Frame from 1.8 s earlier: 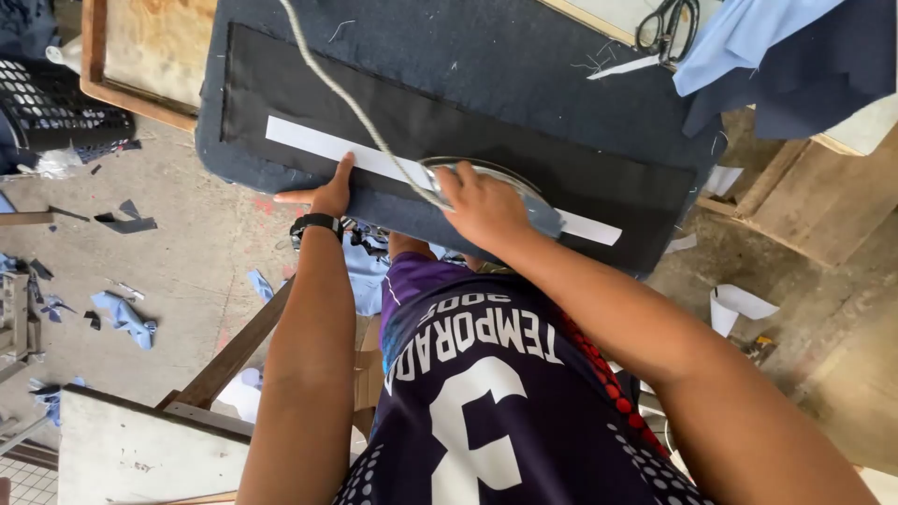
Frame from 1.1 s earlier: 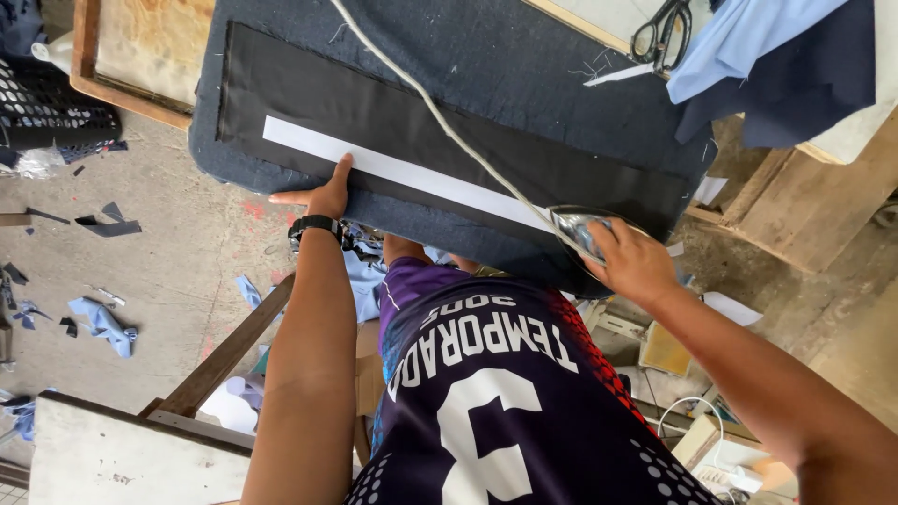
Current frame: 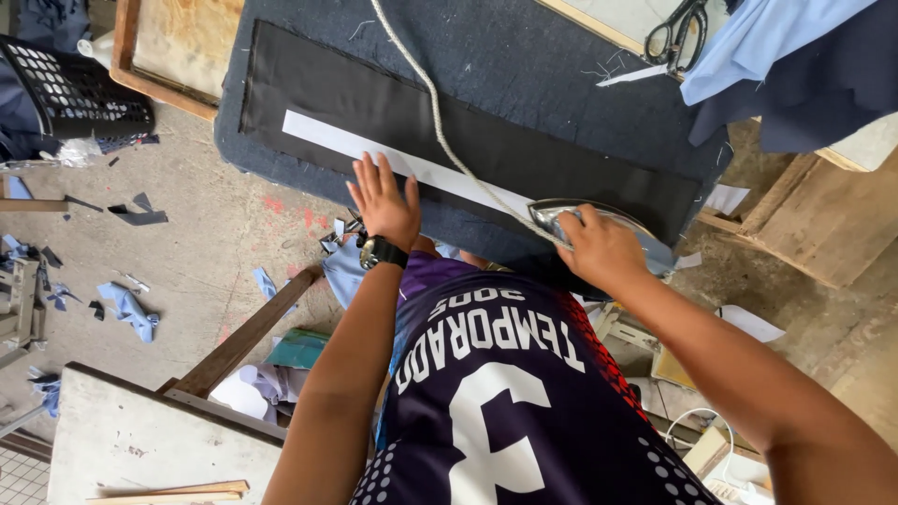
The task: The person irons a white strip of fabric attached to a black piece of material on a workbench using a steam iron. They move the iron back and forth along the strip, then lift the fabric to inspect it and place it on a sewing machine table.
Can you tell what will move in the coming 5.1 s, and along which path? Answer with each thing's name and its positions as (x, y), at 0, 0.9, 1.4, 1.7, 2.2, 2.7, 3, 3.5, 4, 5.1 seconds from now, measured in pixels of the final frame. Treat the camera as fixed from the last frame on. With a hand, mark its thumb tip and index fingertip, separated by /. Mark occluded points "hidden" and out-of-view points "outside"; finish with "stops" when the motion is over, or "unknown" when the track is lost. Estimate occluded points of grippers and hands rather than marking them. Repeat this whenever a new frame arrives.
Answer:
steam iron: (600, 236) (604, 238) (642, 251) (584, 228) (488, 193) (410, 168) (370, 154) (308, 133) (286, 127) (277, 124)
left hand: (412, 179)/(380, 153) (418, 185)/(390, 163) (398, 172)/(362, 147) (379, 160)/(342, 135) (322, 156)/(255, 139) (314, 187)/(228, 137) (320, 198)/(239, 137) (320, 196)/(241, 140) (318, 197)/(243, 141) (312, 196)/(237, 141)
right hand: (562, 245)/(566, 221) (561, 245)/(568, 226) (603, 259)/(611, 237) (546, 241)/(553, 218) (450, 207)/(456, 183) (378, 184)/(383, 158) (337, 168)/(342, 142) (280, 152)/(275, 121) (258, 142)/(254, 116) (251, 140)/(219, 85)

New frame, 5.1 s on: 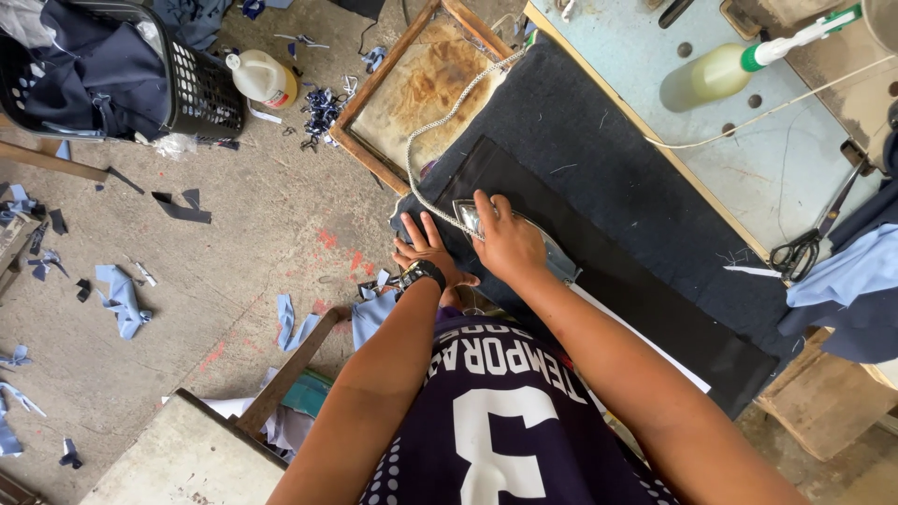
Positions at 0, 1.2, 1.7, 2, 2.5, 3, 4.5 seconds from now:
steam iron: (514, 237) (503, 236) (500, 233) (498, 232) (498, 230) (497, 228) (513, 240)
left hand: (476, 285)/(424, 218) (476, 282)/(424, 217) (474, 282)/(424, 218) (475, 283)/(424, 219) (474, 284)/(423, 216) (477, 285)/(422, 215) (499, 284)/(459, 251)
right hand: (477, 239)/(480, 194) (470, 239)/(494, 212) (464, 234)/(488, 211) (464, 235)/(487, 211) (463, 231)/(487, 208) (460, 230)/(488, 209) (488, 216)/(496, 212)

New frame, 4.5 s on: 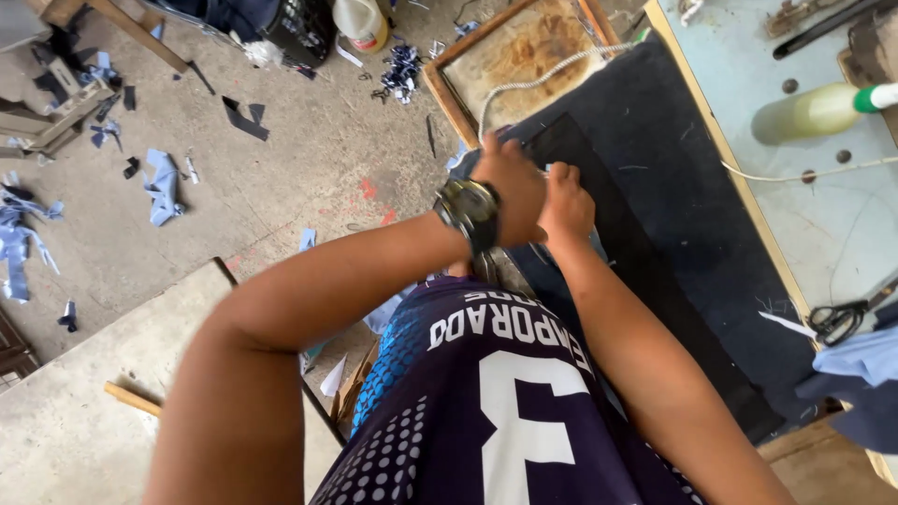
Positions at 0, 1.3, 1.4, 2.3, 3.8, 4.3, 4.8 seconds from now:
steam iron: (564, 213) (557, 192) (552, 187) (553, 193) (624, 292) (675, 358) (719, 424)
left hand: (547, 238)/(518, 197) (513, 243)/(486, 165) (514, 242)/(486, 166) (516, 245)/(488, 166) (551, 264)/(562, 228) (563, 253)/(549, 210) (538, 187)/(492, 168)
right hand: (547, 184)/(557, 182) (525, 183)/(553, 167) (521, 181)/(550, 161) (529, 189)/(554, 171) (589, 264)/(619, 256) (639, 330)/(670, 330) (684, 406)/(721, 406)

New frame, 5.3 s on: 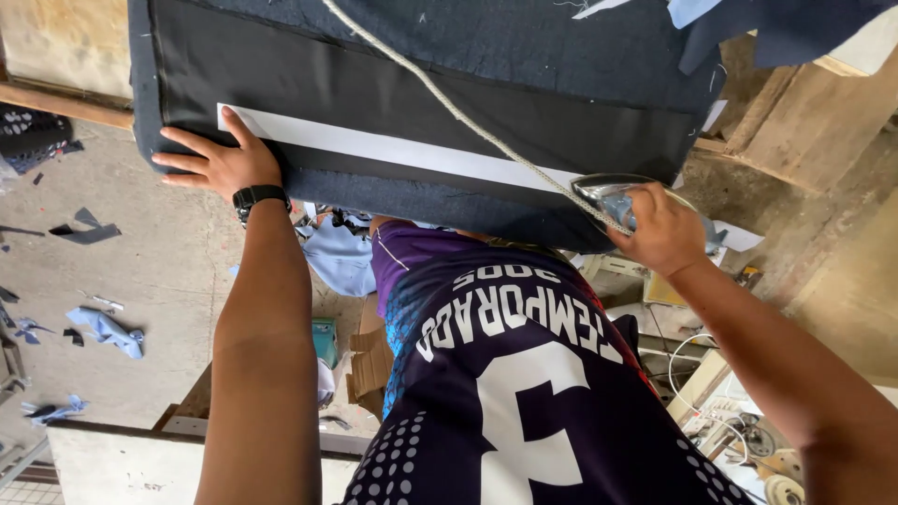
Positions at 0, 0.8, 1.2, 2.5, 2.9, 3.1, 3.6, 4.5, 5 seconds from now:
steam iron: (640, 210) (641, 203) (638, 196) (635, 214) (636, 214) (619, 209) (596, 203) (601, 184) (609, 175)
left hand: (221, 111)/(161, 134) (229, 123)/(164, 130) (226, 121)/(163, 130) (147, 182)/(204, 177) (147, 185)/(190, 199) (147, 201)/(189, 216) (135, 191)/(197, 173) (144, 186)/(198, 192) (145, 187)/(195, 196)
right hand: (606, 227)/(633, 200) (601, 219)/(628, 186) (604, 215)/(630, 190) (598, 224)/(637, 196) (611, 220)/(645, 196) (594, 212)/(623, 192) (572, 206)/(604, 186) (592, 170)/(629, 164) (605, 150)/(639, 155)

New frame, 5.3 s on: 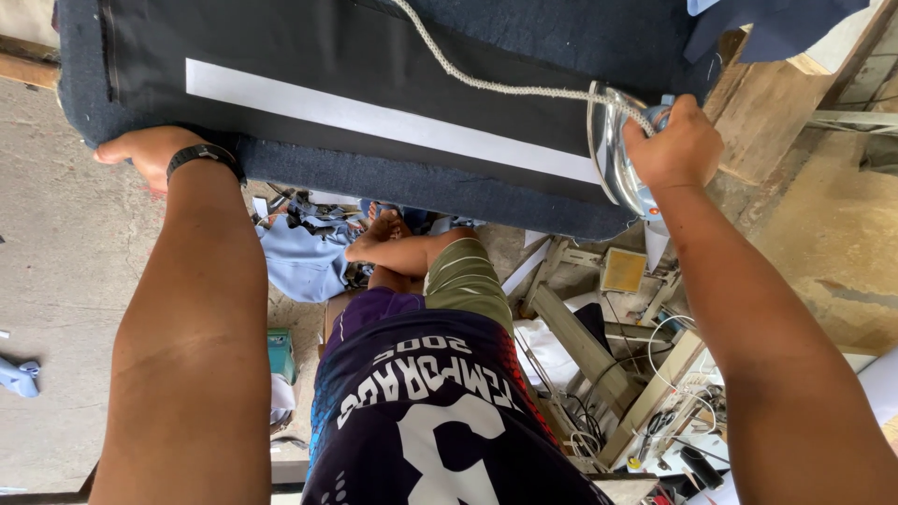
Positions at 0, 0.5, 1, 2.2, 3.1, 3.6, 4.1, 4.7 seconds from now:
steam iron: (631, 150) (640, 148) (631, 193) (624, 182) (613, 165) (579, 152) (552, 145) (532, 148)
left hand: (95, 160)/(153, 183) (96, 161)/(158, 171) (94, 163)/(163, 166) (93, 153)/(155, 155) (86, 140)/(153, 149) (75, 129)/(149, 143) (62, 122)/(143, 140) (38, 92)/(144, 131)
right hand: (632, 119)/(667, 126) (649, 100)/(679, 110) (630, 162)/(663, 169) (598, 182)/(630, 166) (588, 171)/(619, 164) (540, 167)/(577, 167) (513, 164)/(552, 165) (492, 160)/(529, 163)

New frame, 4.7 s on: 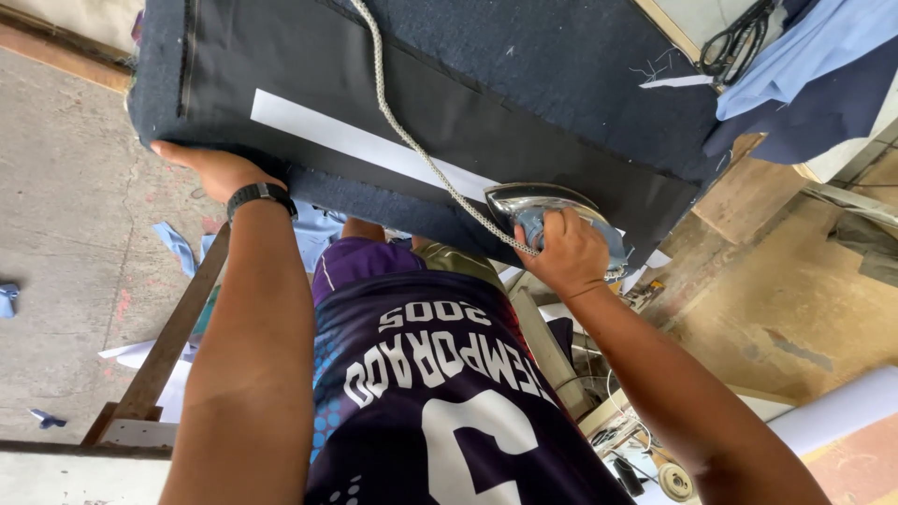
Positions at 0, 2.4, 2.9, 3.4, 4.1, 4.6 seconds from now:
steam iron: (556, 223) (652, 254) (643, 250) (629, 242) (568, 222) (550, 219)
left hand: (150, 146)/(212, 154) (222, 184)/(196, 166) (197, 141)/(219, 154) (192, 140)/(225, 155) (162, 133)/(228, 158) (128, 120)/(220, 146)
right hand: (519, 226)/(550, 234) (632, 256)/(655, 256) (616, 256)/(645, 253) (600, 247)/(626, 251) (526, 227)/(560, 238) (510, 229)/(547, 216)

